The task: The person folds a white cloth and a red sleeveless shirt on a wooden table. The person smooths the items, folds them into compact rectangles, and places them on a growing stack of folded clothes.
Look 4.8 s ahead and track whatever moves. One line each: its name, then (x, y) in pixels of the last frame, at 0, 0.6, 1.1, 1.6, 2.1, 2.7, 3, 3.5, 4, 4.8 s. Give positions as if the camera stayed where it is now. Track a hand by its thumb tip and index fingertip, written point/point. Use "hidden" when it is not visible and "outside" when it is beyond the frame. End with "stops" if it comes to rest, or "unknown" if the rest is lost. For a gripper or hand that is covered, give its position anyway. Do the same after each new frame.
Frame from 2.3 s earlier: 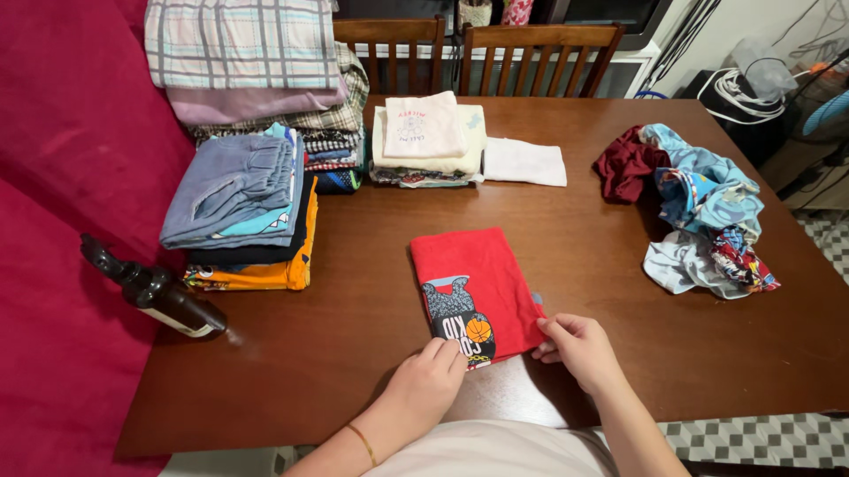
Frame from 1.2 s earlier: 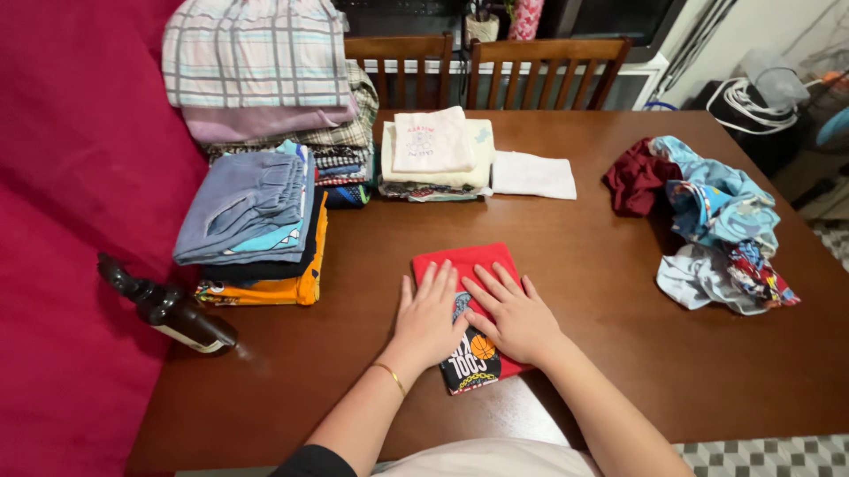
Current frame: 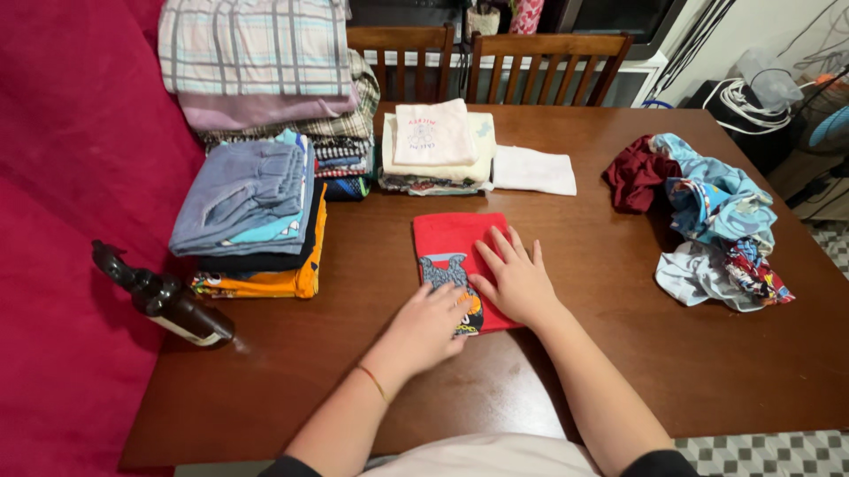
red printed sleeveless shirt: (466, 272) (464, 264) (461, 255) (463, 260) (465, 259) (467, 250) (457, 253) (450, 256) (438, 263) (449, 261)
left hand: (463, 341)/(470, 301) (462, 324)/(473, 301) (448, 302)/(457, 276) (435, 301)/(453, 287) (432, 288)/(438, 272) (425, 274)/(421, 267) (425, 258)/(410, 265) (413, 253)/(403, 268) (400, 264)/(382, 243) (436, 271)/(430, 243)
right hand: (472, 280)/(479, 242) (479, 313)/(467, 287) (493, 303)/(481, 284) (505, 311)/(491, 280) (505, 327)/(483, 269) (508, 270)/(507, 270) (502, 261)/(504, 268) (494, 260)/(494, 251) (485, 263)/(493, 253) (454, 280)/(450, 255)

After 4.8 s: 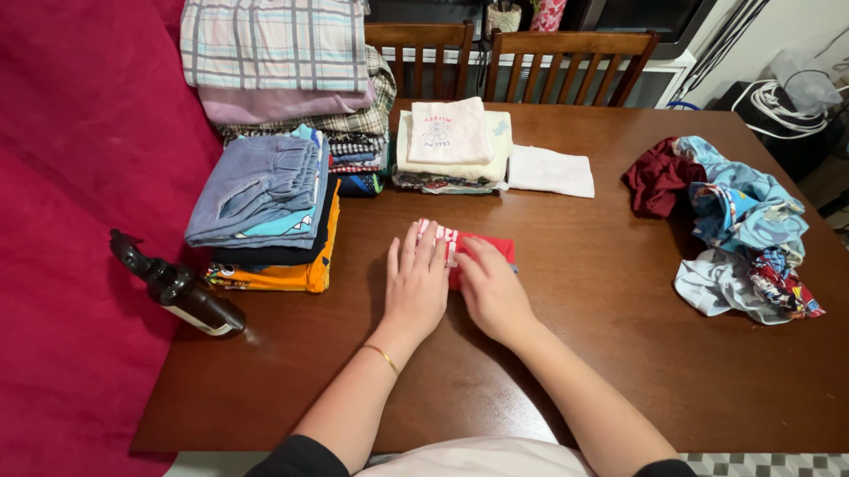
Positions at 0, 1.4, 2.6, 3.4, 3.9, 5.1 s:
red printed sleeveless shirt: (459, 260) (456, 262) (459, 287) (459, 288) (455, 285) (445, 287)
left hand: (446, 269)/(440, 242) (452, 295)/(439, 264) (415, 257)/(405, 245) (465, 319)/(458, 270) (477, 323)/(494, 300) (443, 284)/(428, 250)
right hand: (463, 280)/(460, 254) (463, 296)/(482, 241) (506, 257)/(509, 255) (501, 264)/(505, 248) (508, 264)/(492, 259) (447, 297)/(462, 251)

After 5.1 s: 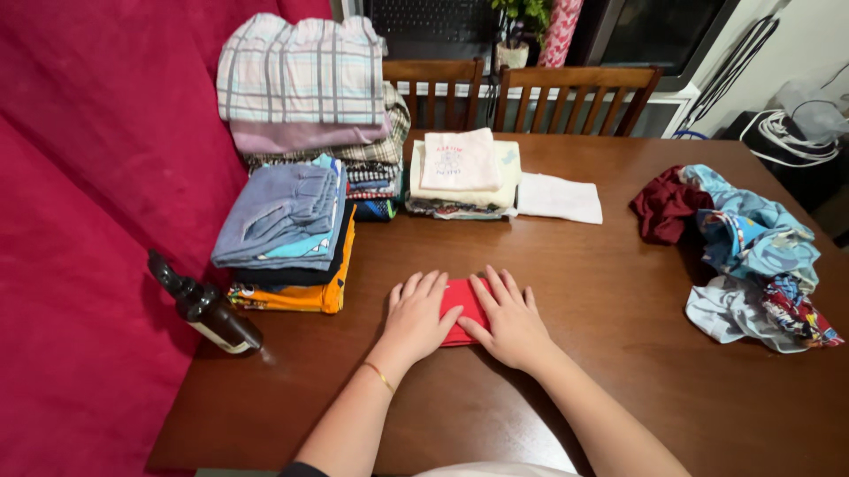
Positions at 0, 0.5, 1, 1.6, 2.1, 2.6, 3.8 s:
red printed sleeveless shirt: (459, 311) (457, 322) (454, 288) (502, 298) (512, 253) (577, 201) (572, 189)
left hand: (457, 308)/(443, 275) (443, 317)/(426, 296) (436, 288)/(427, 279) (474, 336)/(489, 323) (454, 248)/(454, 223) (546, 209)/(547, 183) (541, 204)/(547, 186)
right hand: (461, 322)/(476, 277) (465, 342)/(482, 272) (501, 283)/(510, 276) (528, 269)/(517, 260) (549, 253)/(548, 225) (615, 207)/(632, 186) (606, 215)/(604, 196)

